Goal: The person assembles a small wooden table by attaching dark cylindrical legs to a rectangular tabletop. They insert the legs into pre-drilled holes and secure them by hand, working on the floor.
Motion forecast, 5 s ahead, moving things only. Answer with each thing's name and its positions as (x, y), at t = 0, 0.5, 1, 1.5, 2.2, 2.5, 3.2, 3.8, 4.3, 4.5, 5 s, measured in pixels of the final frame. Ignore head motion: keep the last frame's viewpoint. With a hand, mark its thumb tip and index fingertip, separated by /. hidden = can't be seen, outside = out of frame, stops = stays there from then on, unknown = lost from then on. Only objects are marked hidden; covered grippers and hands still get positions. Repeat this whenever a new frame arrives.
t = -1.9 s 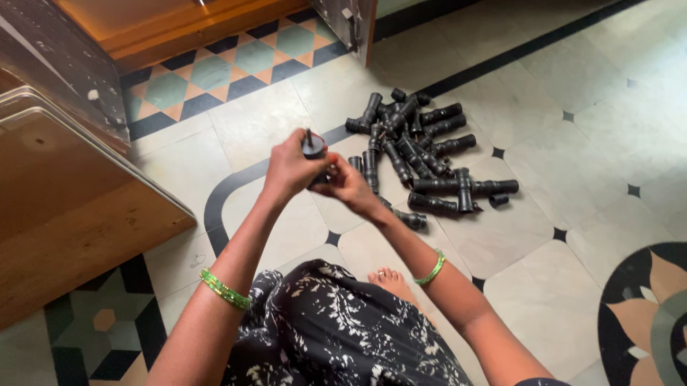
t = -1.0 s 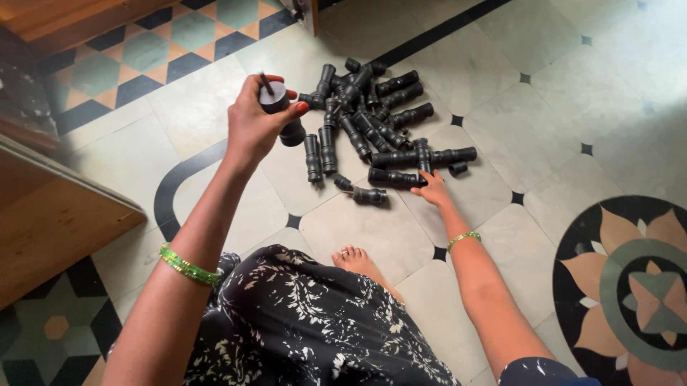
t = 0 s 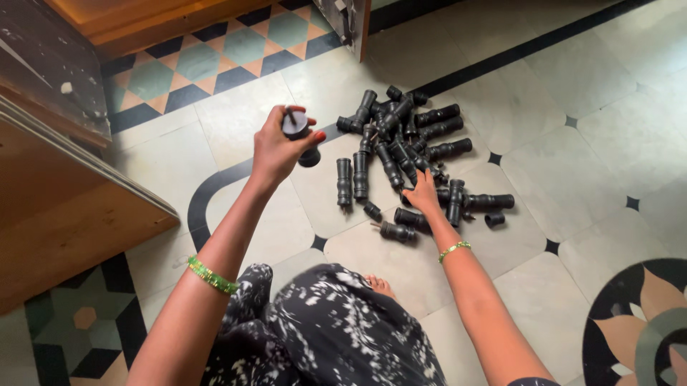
black table leg with bolt: (302, 136) (285, 114) (293, 117) (279, 119) (272, 117) (267, 114) (260, 118) (266, 134) (256, 140) stops
black table leg with bolt: hidden hidden hidden hidden (361, 133) (361, 133) (371, 130) (280, 110) (271, 111) (273, 114) (276, 114)
black table leg with bolt: hidden hidden hidden hidden hidden (375, 116) (375, 116) (375, 116) (375, 116) (376, 117) (392, 104)
left hand: (323, 133)/(302, 114) (304, 110)/(286, 95) (313, 113)/(295, 95) (297, 115)/(280, 98) (291, 113)/(273, 97) (288, 110)/(269, 94) (280, 114)/(262, 99) (289, 107)/(276, 105) (278, 105)/(272, 111) (283, 110)/(275, 114) (285, 111)/(276, 110)
right hand: (402, 191)/(419, 167) (392, 196)/(399, 169) (388, 194)/(397, 180) (383, 153)/(376, 124) (370, 132)/(386, 120) (360, 169)/(374, 157) (359, 143)/(369, 135) (296, 137)/(303, 120) (370, 145)/(376, 140) (377, 140)/(377, 136) (397, 123)/(402, 120)

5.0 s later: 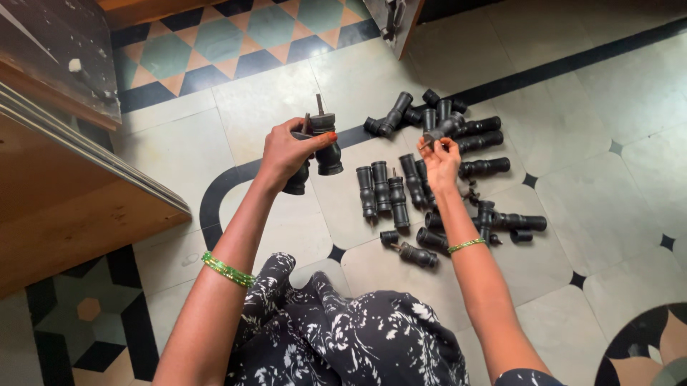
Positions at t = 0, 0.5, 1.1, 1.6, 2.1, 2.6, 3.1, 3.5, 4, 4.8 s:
black table leg with bolt: (297, 169) (314, 182) (301, 190) (314, 195) (307, 202) (291, 215) (238, 241) (171, 272) (245, 247) (111, 250)
black table leg with bolt: (326, 144) (351, 165) (346, 171) (360, 180) (352, 187) (335, 195) (266, 211) (185, 242) (257, 225) (112, 215)
black table leg with bolt: (443, 130) (377, 138) (338, 151) (365, 162) (357, 170) (327, 185) (222, 221) (122, 258) (223, 225) (41, 209)
black table leg with bolt: (418, 256) (418, 256) (418, 256) (418, 256) (424, 260) (419, 270) (403, 233) (321, 213) (349, 203) (201, 153)
left hand: (334, 138)/(320, 131) (355, 174)/(350, 138) (349, 173)/(339, 144) (361, 181)/(353, 154) (354, 187)/(341, 159) (340, 192)/(325, 167) (278, 208)/(252, 177) (197, 231)/(170, 213) (268, 217)/(252, 205) (132, 206)/(97, 193)
right hand: (436, 143)/(442, 140) (375, 127)/(375, 111) (487, 130)/(477, 124) (516, 196)/(516, 190) (421, 263)/(424, 248) (410, 268)/(414, 247) (388, 211)/(392, 197) (305, 193)/(314, 175) (348, 199)/(342, 173) (196, 153)/(211, 135)

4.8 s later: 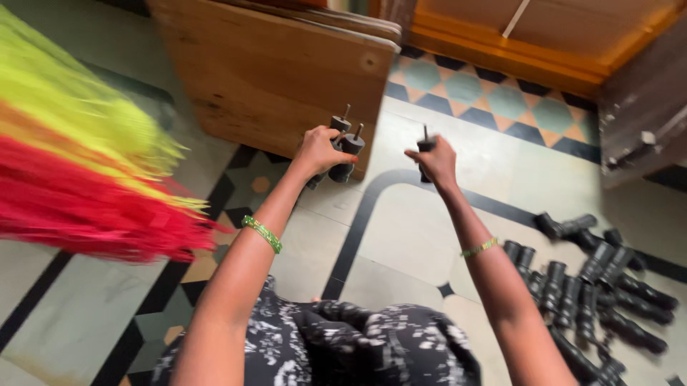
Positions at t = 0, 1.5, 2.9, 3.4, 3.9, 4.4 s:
black table leg with bolt: (317, 177) (298, 133) (374, 167) hidden hidden hidden
black table leg with bolt: (346, 158) (307, 116) (417, 155) (424, 158) stops
black table leg with bolt: (338, 128) (296, 86) (423, 121) (430, 123) stops
black table leg with bolt: (427, 159) (367, 79) (573, 170) (602, 195) (531, 217) (546, 215)
rectangular wooden tabletop: (279, 86) (265, 109) (401, 167) (396, 163) (394, 159) (393, 156)
left hand: (355, 160)/(339, 135) (312, 125)/(301, 103) (424, 165)/(416, 138) (426, 168)/(426, 137) (426, 167)/(424, 141) (426, 167)/(422, 142)
right hand: (407, 153)/(426, 149) (368, 93)/(372, 77) (562, 172)/(562, 159) (563, 175)/(600, 174) (516, 208)/(541, 204) (534, 203)/(549, 194)

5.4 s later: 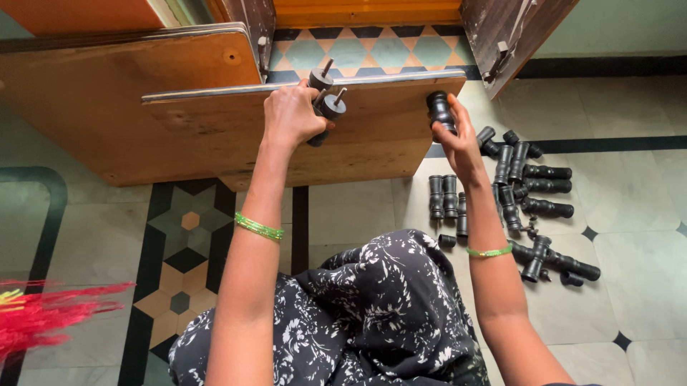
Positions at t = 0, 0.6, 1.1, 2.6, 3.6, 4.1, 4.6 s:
black table leg with bolt: (326, 117) (329, 116) (333, 116) (414, 193) (414, 189) (412, 181) (407, 187)
rectangular wooden tabletop: (306, 131) (309, 134) (309, 133) (319, 131) (322, 133) (320, 133) (326, 132)
left hand: (331, 126)/(319, 104) (335, 125)/(319, 102) (335, 121)/(318, 104) (337, 117)/(325, 110) (340, 120)/(330, 111) (338, 115)/(325, 108) (325, 104)/(314, 101)
right hand: (437, 125)/(448, 97) (428, 135)/(459, 104) (320, 146)/(334, 119) (416, 205)/(415, 205) (412, 193)/(418, 193) (402, 193)/(416, 184) (327, 100)/(325, 63)

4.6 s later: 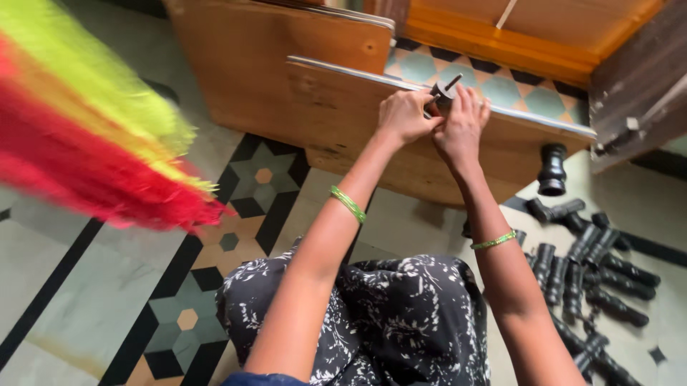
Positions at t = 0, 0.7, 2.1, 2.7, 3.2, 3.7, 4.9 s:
black table leg with bolt: hidden hidden hidden hidden (254, 111) (303, 169) (296, 170)
black table leg with bolt: (441, 98) (312, 106) (303, 102) (304, 102) (285, 93) stops
rectangular wooden tabletop: (429, 145) (431, 132) (416, 127) (420, 123) (421, 123) (397, 118) (382, 112)
left hand: (443, 120)/(434, 114) (317, 109)/(299, 93) (304, 86)/(302, 77) (316, 82)/(299, 65) (265, 106)/(236, 100) (312, 174)/(302, 168) (297, 177)/(291, 169)
right hand: (440, 117)/(457, 83) (394, 97)/(403, 74) (390, 108)/(396, 75) (393, 108)/(395, 73) (395, 106)/(395, 74) (381, 103)/(379, 72) (373, 104)/(374, 69)

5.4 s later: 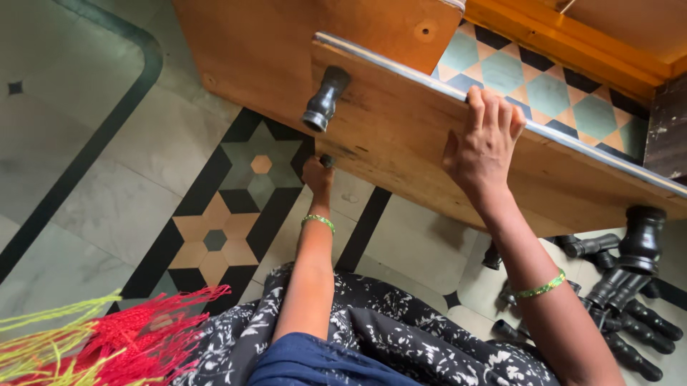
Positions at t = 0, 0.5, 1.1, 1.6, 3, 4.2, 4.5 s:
black table leg with bolt: (325, 162) (329, 162) (328, 174) (328, 174) hidden (330, 173) (334, 173)
black table leg with bolt: (493, 255) (493, 255) (493, 255) (493, 255) (506, 247) (496, 258) (500, 256)
black table leg with bolt: (325, 99) (325, 99) (325, 99) (325, 99) (327, 131) (310, 168) (312, 183)
black table leg with bolt: (641, 239) (641, 239) (641, 239) (641, 239) (637, 270) hidden hidden
rectangular wooden tabletop: (472, 150) (479, 150) (476, 168) (486, 178) (489, 193) (478, 229) (486, 239)
left hand: (331, 165)/(322, 160) (336, 164)/(321, 154) (424, 109)/(394, 117) (473, 106)/(443, 106) (467, 133)/(456, 128) (436, 169)/(433, 171) (434, 183)/(433, 187)
right hand: (454, 136)/(472, 89) (456, 139)/(475, 86) (459, 159)/(479, 96) (564, 205)/(575, 194) (641, 206)/(599, 193) (607, 264)/(578, 250) (607, 282)/(588, 274)

